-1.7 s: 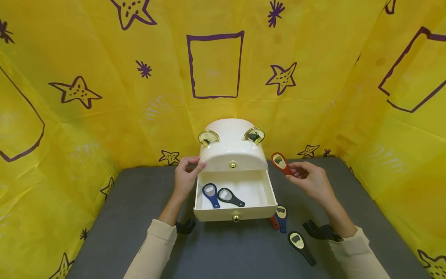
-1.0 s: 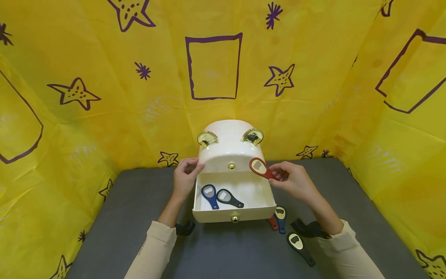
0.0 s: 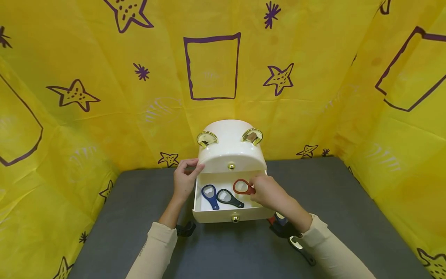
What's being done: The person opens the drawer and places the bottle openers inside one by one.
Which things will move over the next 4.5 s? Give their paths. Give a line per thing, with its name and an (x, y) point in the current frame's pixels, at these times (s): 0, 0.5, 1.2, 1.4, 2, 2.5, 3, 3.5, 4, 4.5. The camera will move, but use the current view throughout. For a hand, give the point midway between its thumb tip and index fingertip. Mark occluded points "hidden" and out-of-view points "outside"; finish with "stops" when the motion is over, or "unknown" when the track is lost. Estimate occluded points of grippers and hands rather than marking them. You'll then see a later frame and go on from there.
cream middle drawer with gold knob: (234, 199) (234, 199) (234, 199) (234, 199) (234, 199) (234, 199) (234, 199) (234, 196) (232, 185) (231, 179)
right hand: (251, 196) (248, 195) (242, 193) (240, 190) (244, 206) (241, 242) (233, 230) (230, 219) (227, 197) (227, 186)

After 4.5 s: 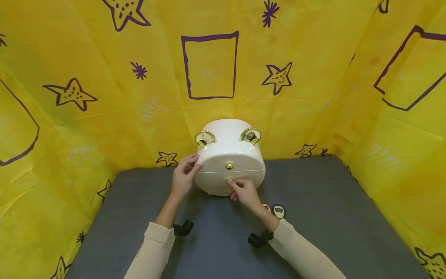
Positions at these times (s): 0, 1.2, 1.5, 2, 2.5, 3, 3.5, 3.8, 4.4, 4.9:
cream bottom drawer with gold knob: hidden (229, 192) (229, 191) (230, 197) (231, 206) stops
right hand: (225, 186) (225, 196) (225, 197) (227, 212) (227, 227) (228, 228) (244, 238) (262, 236) (296, 244) (303, 249)

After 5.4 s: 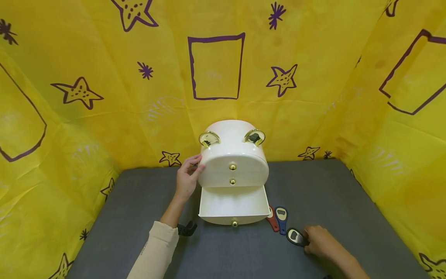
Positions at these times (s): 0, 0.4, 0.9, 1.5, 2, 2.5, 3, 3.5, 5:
black bottle opener: (298, 239) (300, 237) (299, 211) (280, 193) (269, 190) (265, 191) (261, 199) (229, 205) (229, 205)
right hand: (308, 249) (310, 248) (305, 223) (285, 203) (275, 199) (270, 199) (267, 205) (265, 202) (283, 228)

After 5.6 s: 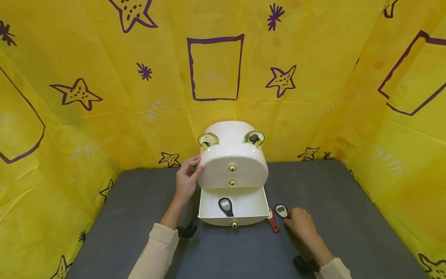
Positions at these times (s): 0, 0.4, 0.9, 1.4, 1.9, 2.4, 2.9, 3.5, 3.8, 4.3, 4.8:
blue bottle opener: (284, 213) (283, 213) (283, 213) (284, 211) (283, 202) (282, 198) (278, 198) (265, 197) (261, 196) (251, 203) (237, 207)
right hand: (288, 225) (287, 225) (287, 223) (288, 220) (287, 212) (287, 208) (283, 206) (270, 205) (266, 203) (261, 202) (271, 201)

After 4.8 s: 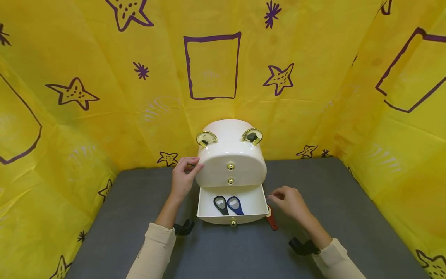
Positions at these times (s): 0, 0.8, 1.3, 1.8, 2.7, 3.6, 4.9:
red bottle opener: (270, 217) (270, 217) (270, 214) (270, 215) (270, 214) (279, 203) (265, 194)
right hand: (269, 199) (273, 210) (269, 222) (269, 222) (271, 221) (281, 211) (270, 201)

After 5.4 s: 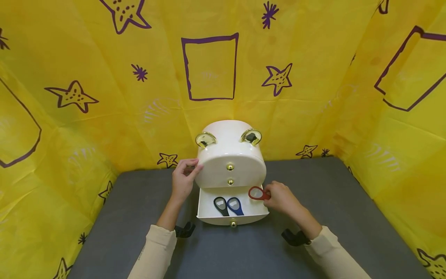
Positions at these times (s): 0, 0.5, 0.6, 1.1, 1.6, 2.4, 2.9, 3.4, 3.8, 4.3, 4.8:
cream bottom drawer with gold knob: (233, 208) (233, 208) (233, 208) (233, 208) (233, 208) (233, 208) (233, 208) (232, 208) (232, 206) (232, 198) (231, 192)
red bottle opener: (260, 194) (247, 200) (242, 200) (242, 200) (242, 200) (242, 200) (242, 200) (242, 200) (242, 200) (242, 200) hidden
right hand: (265, 201) (260, 202) (259, 202) (260, 202) (264, 205) (245, 234) (232, 234) (229, 229) (229, 224) (228, 209) (227, 200)

